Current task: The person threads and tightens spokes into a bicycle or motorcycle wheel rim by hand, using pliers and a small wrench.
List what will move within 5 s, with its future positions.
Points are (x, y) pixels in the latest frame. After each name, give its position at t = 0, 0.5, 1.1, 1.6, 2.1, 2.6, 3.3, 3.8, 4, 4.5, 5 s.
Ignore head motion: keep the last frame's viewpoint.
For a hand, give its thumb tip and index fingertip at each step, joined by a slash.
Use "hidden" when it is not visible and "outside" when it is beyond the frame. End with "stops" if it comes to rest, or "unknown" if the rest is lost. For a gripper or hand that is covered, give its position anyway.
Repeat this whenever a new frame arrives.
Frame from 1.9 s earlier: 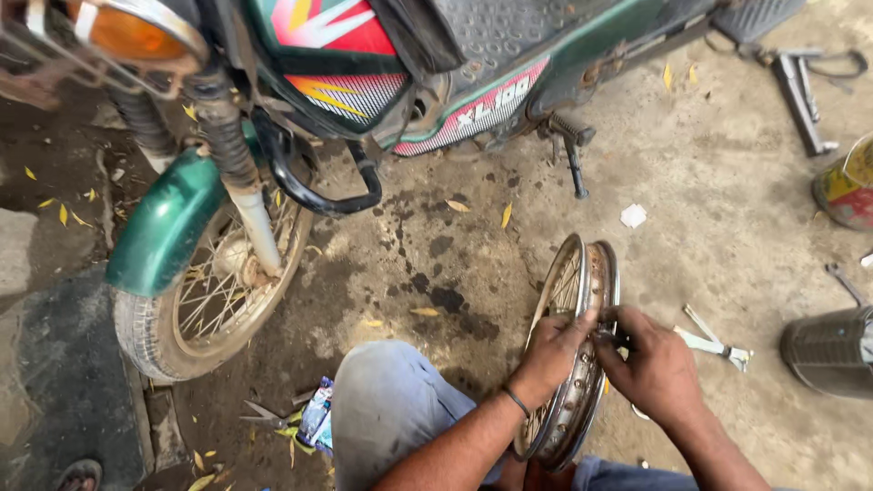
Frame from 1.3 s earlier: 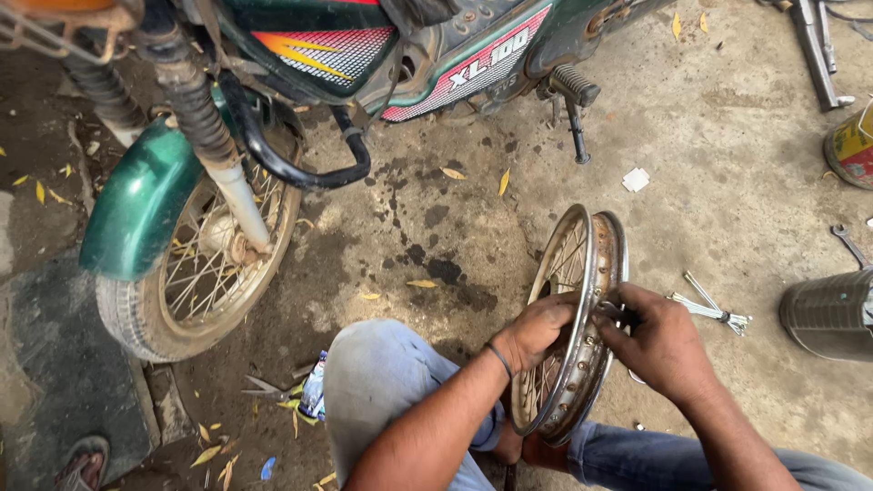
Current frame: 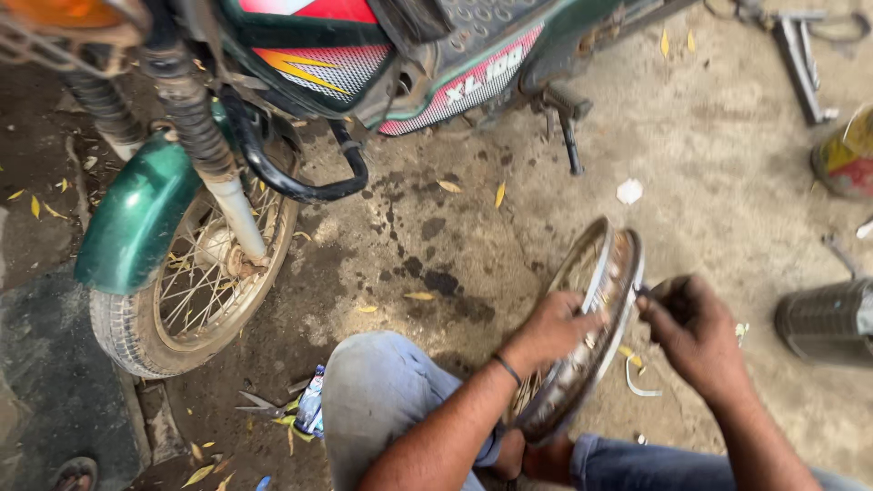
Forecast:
rusty spoked wheel rim: (578, 330) (574, 324) (565, 314) (568, 316) (570, 311) (565, 331) (567, 323) (567, 319) (565, 318) (563, 324) (549, 319)
small dark wrench: (649, 296) (636, 324) (614, 329) (637, 307) (635, 293) (624, 319) (640, 306) (639, 300) (610, 331) (638, 304) (597, 320)
left hand: (602, 304)/(599, 306) (594, 302)/(587, 306) (589, 302)/(585, 307) (589, 303)/(583, 308) (584, 301)/(580, 304) (589, 301)/(580, 308) (589, 303)/(582, 308) (591, 300)/(586, 305) (588, 300)/(583, 305) (582, 304)/(581, 302) (577, 294)/(576, 302)
right hand: (642, 294)/(655, 289) (622, 323)/(623, 314) (608, 333)/(604, 334) (630, 322)/(631, 314) (638, 310)/(637, 298) (618, 326)/(623, 316) (632, 321)/(635, 308) (628, 318)/(628, 307) (600, 340)/(600, 334) (630, 317)/(630, 302) (597, 330)/(602, 324)

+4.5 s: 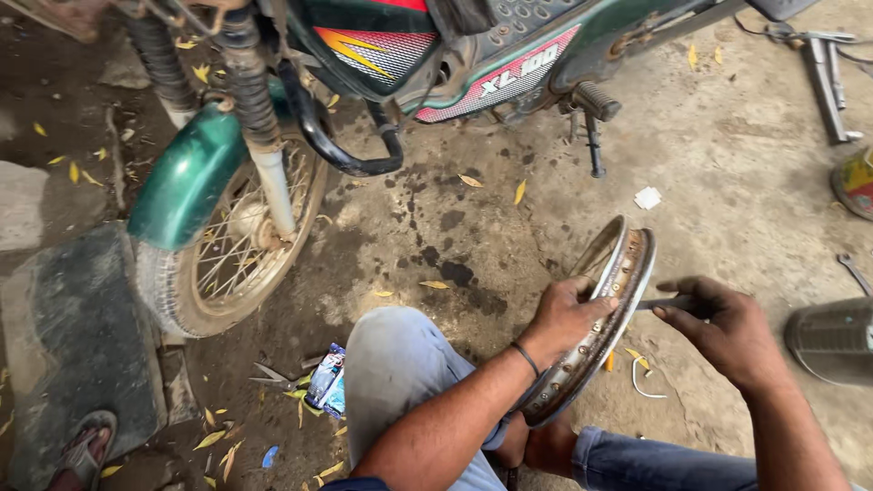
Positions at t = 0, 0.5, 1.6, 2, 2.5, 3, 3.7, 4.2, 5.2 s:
small dark wrench: (666, 304) (624, 320) (646, 329) (627, 333) (615, 346) (653, 296) (661, 295) (632, 329) (663, 306)
right hand: (658, 317)/(657, 302) (623, 329)/(628, 324) (638, 342)/(636, 341) (610, 337)/(608, 326) (594, 341)/(587, 328) (642, 313)/(644, 306) (648, 309)/(652, 302) (619, 336)/(616, 338) (651, 319)/(659, 318)

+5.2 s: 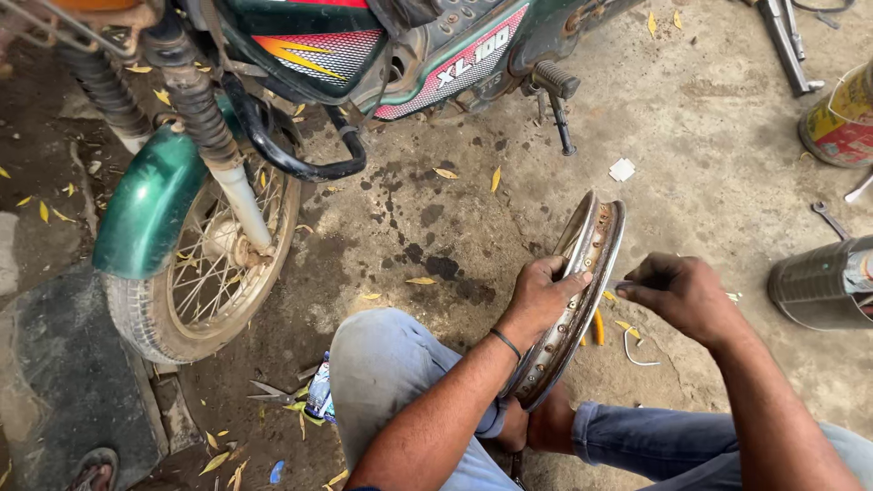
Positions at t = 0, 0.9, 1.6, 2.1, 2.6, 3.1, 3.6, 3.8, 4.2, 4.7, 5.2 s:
rusty spoked wheel rim: (567, 300) (566, 298) (558, 301) (550, 296) (568, 296) (550, 291) (561, 301) (551, 302) (540, 302) (557, 283) (565, 291)
small dark wrench: (632, 285) (619, 301) (612, 288) (600, 300) (620, 294) (624, 285) (627, 276) (614, 290) (582, 314) (602, 297) (625, 270)
left hand: (585, 277)/(583, 282) (575, 273)/(573, 274) (572, 279)/(570, 285) (569, 273)/(567, 282) (585, 283)/(582, 284) (563, 274)/(567, 284) (580, 274)/(579, 274) (580, 276)/(577, 278) (568, 271)/(566, 283) (576, 268)/(573, 272) (580, 272)/(573, 283)
right hand: (621, 299)/(629, 297) (603, 306)/(612, 308) (609, 302)/(625, 297) (598, 306)/(596, 301) (611, 302)/(608, 301) (571, 314)/(563, 307) (619, 279)/(622, 275) (626, 299)/(632, 301) (573, 318)/(567, 318) (597, 306)/(598, 307) (620, 284)/(635, 274)

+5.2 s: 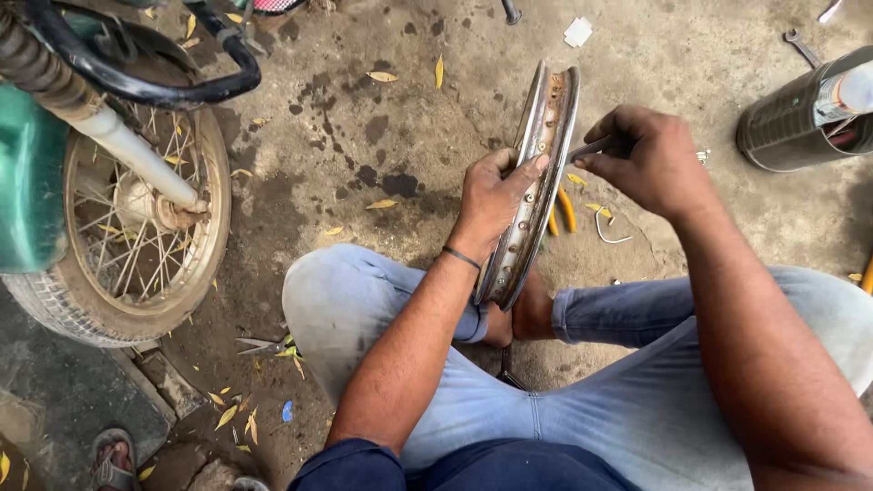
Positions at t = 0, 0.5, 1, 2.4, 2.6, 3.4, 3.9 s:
rusty spoked wheel rim: (529, 187) (527, 189) (528, 192) (514, 209) stops
small dark wrench: (591, 149) (562, 192) (590, 157) (571, 164) stops
left hand: (541, 163)/(537, 177) (533, 155)/(526, 167) (527, 146)/(530, 178) (538, 184)/(549, 176) stops
right hand: (587, 166)/(602, 150) (550, 207)/(559, 201) (574, 175)/(576, 150) (550, 191)/(552, 169) stops

